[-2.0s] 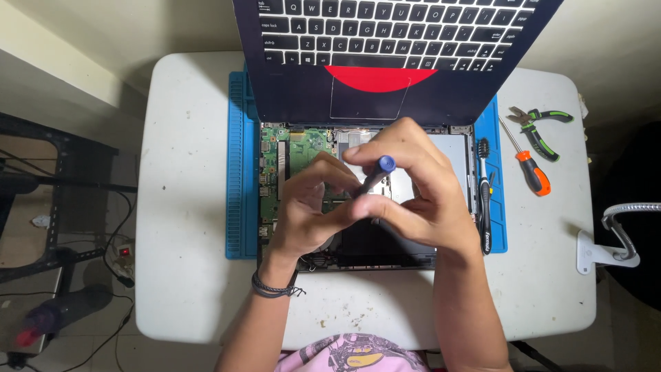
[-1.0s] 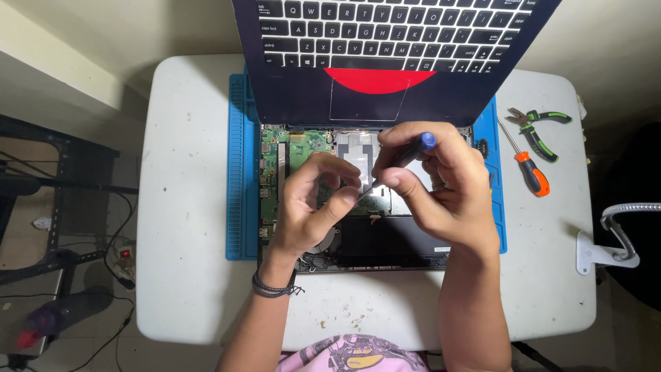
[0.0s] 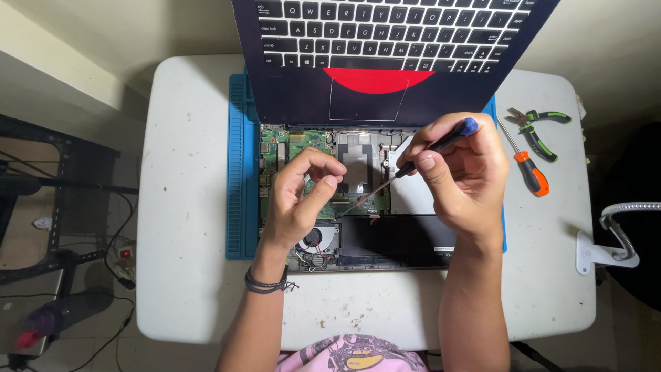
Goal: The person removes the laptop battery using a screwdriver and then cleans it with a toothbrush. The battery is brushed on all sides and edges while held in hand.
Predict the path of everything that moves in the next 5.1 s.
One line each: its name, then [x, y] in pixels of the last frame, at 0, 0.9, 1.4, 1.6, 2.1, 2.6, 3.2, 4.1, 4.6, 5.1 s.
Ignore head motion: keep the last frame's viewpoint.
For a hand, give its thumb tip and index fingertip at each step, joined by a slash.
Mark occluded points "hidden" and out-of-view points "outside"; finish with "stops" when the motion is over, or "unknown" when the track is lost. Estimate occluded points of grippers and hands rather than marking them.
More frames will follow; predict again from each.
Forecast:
black precision screwdriver with blue cap: [407, 168] [469, 144] [461, 144] [437, 152] [434, 155] [423, 184] [420, 155] [407, 163] stops
black laptop battery: [398, 237] [398, 237] [398, 237] [398, 237] [398, 237] [398, 237] [398, 237] [416, 230] [396, 215] [374, 147]
left hand: [333, 178]/[341, 176] [342, 200]/[358, 185] [346, 177]/[343, 170] [370, 186]/[371, 178] [378, 192]/[380, 182] [365, 187]/[371, 188] [338, 171]/[348, 165] [381, 220]/[373, 223] [372, 203]/[371, 204] [371, 187]/[333, 139]
right hand: [424, 149]/[435, 139] [523, 113]/[526, 109] [509, 118]/[510, 108] [481, 130]/[484, 111] [474, 133]/[478, 113] [435, 187]/[428, 164] [439, 158]/[431, 154] [424, 187]/[420, 177] [406, 212]/[406, 212] [404, 169]/[404, 163]

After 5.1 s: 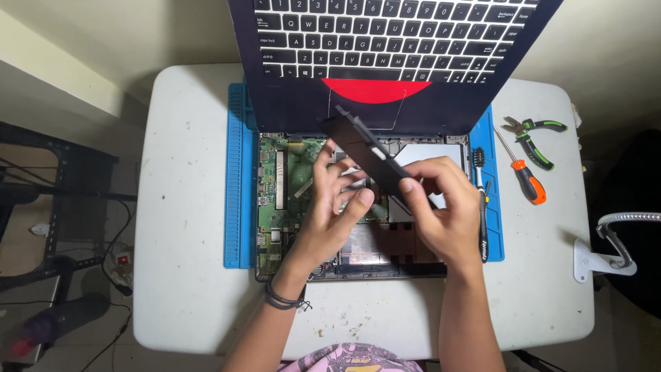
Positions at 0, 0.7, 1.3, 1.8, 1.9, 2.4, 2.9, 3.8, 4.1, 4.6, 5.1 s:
black laptop battery: [372, 160] [349, 207] [347, 207] [341, 204] [342, 207] [317, 194] [337, 193] [327, 196] [322, 195] [326, 192] [327, 194]
black and white toothbrush: [481, 198] [478, 185] [427, 183] [375, 227] [393, 189] [404, 269] [380, 272] [402, 274] [417, 271] [413, 271] [440, 278]
left hand: [369, 196]/[331, 147] [325, 179]/[382, 156] [319, 171]/[377, 185] [317, 168]/[377, 158] [319, 168]/[378, 161] [288, 156]/[346, 140] [308, 152]/[371, 148] [300, 156]/[364, 151] [294, 156]/[359, 149] [296, 155]/[361, 147] [298, 156]/[365, 151]
right hand: [402, 178]/[402, 172] [487, 195]/[486, 201] [437, 195]/[429, 175] [388, 238]/[374, 231] [414, 198]/[394, 190] [434, 266]/[401, 269] [408, 264]/[373, 270] [429, 265]/[397, 273] [452, 265]/[414, 269] [448, 269]/[412, 267] [473, 280]/[440, 278]

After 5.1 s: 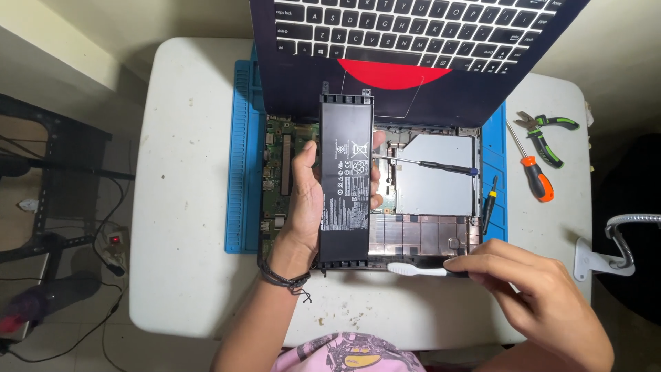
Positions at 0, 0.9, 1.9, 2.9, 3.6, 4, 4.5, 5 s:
black laptop battery: [346, 180] [344, 179] [347, 179] [352, 167] [368, 177] [370, 182] [371, 181] [365, 181]
black and white toothbrush: [452, 272] [423, 265] [418, 266] [422, 252] [441, 198] [457, 132] [448, 118] [466, 119]
left hand: [313, 140]/[382, 138] [309, 140]/[378, 135] [312, 141]/[381, 136] [317, 129]/[387, 128] [345, 161]/[390, 154] [349, 163]/[397, 162] [350, 162]/[398, 161] [344, 159]/[392, 164]
right hand: [485, 275]/[452, 271] [451, 262]/[422, 260] [454, 265]/[417, 260] [439, 251]/[418, 249] [457, 199]/[446, 201] [485, 136]/[467, 133] [470, 116]/[453, 122] [486, 117]/[472, 123]

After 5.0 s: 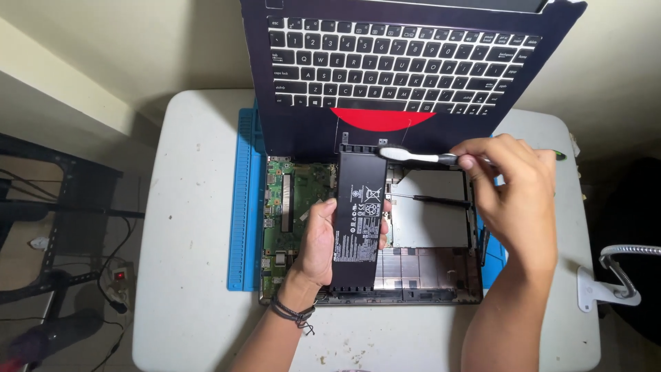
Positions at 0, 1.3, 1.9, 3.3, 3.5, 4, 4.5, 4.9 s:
black and white toothbrush: [448, 159] [442, 163] [462, 170] [451, 175] [436, 199] [439, 212] [445, 165] [441, 169]
left hand: [338, 197]/[383, 201] [344, 204]/[388, 202] [343, 210]/[388, 207] [336, 202]/[385, 210] [330, 201]/[379, 205] [327, 204]/[333, 212] [345, 213]/[388, 222] [341, 210]/[386, 220]
right hand: [466, 158]/[454, 163] [463, 161]/[448, 168] [483, 164]/[471, 173] [470, 170]/[459, 180] [449, 193]/[445, 202] [451, 205]/[446, 215] [462, 160]/[451, 169] [462, 165]/[448, 172]

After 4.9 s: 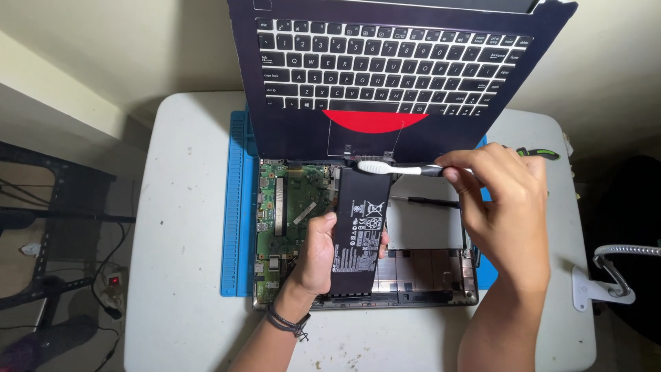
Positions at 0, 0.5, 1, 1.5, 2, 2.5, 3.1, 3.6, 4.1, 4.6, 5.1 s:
black laptop battery: [359, 228] [365, 230] [354, 228] [338, 224] [341, 240] [351, 243] [343, 243] [344, 238] [352, 237] stops
black and white toothbrush: [432, 170] [425, 175] [433, 170] [430, 202] [410, 215] [430, 168] [414, 185] [422, 196] [413, 240] [413, 223] [413, 248]
left hand: [333, 213]/[379, 222] [342, 216]/[381, 213] [330, 211]/[377, 220] [314, 198]/[358, 208] [332, 200]/[350, 225] [342, 203]/[357, 235] [371, 228]/[377, 226] [348, 207]/[355, 236] [339, 202]/[358, 199] [338, 201]/[360, 195] [339, 199]/[357, 194]
right hand: [453, 166]/[439, 174] [448, 169]/[434, 180] [453, 168]/[442, 178] [444, 195]/[440, 204] [421, 207]/[417, 214] [446, 166]/[435, 172] [430, 183]/[423, 186] [438, 192]/[431, 195] [424, 234]/[420, 241] [427, 221]/[422, 223] [423, 242]/[418, 247]

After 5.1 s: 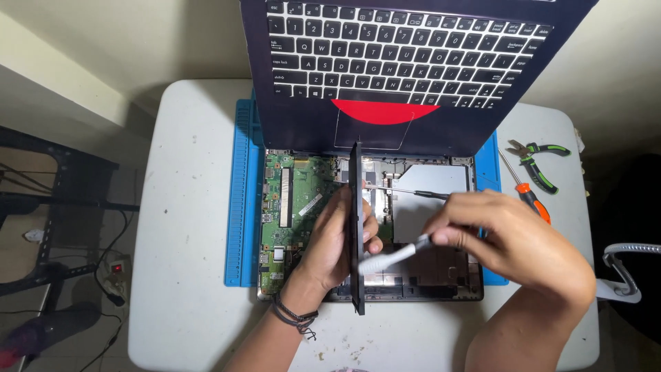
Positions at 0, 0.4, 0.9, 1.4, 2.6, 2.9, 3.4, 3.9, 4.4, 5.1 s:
black laptop battery: [356, 228] [359, 229] [359, 230] [356, 229] [363, 211] [360, 203] [371, 210] [359, 202] [371, 209] [364, 206]
black and white toothbrush: [423, 243] [423, 252] [424, 246] [426, 230] [460, 186] [449, 202] [449, 173] [469, 189] [435, 190] [392, 214]
left hand: [347, 192]/[366, 187] [349, 191]/[369, 191] [351, 192]/[372, 189] [348, 191]/[367, 195] [360, 211]/[359, 180] [359, 212]/[357, 182] [391, 226]/[388, 230] [376, 218]/[363, 188] [389, 223]/[386, 210] [389, 225]/[390, 215]
right hand: [435, 237]/[429, 242] [433, 243]/[428, 251] [434, 238]/[428, 246] [436, 217]/[432, 232] [475, 179]/[463, 188] [447, 222]/[442, 206] [446, 181]/[445, 181] [483, 183]/[488, 196] [447, 186]/[453, 196] [405, 207]/[415, 214]

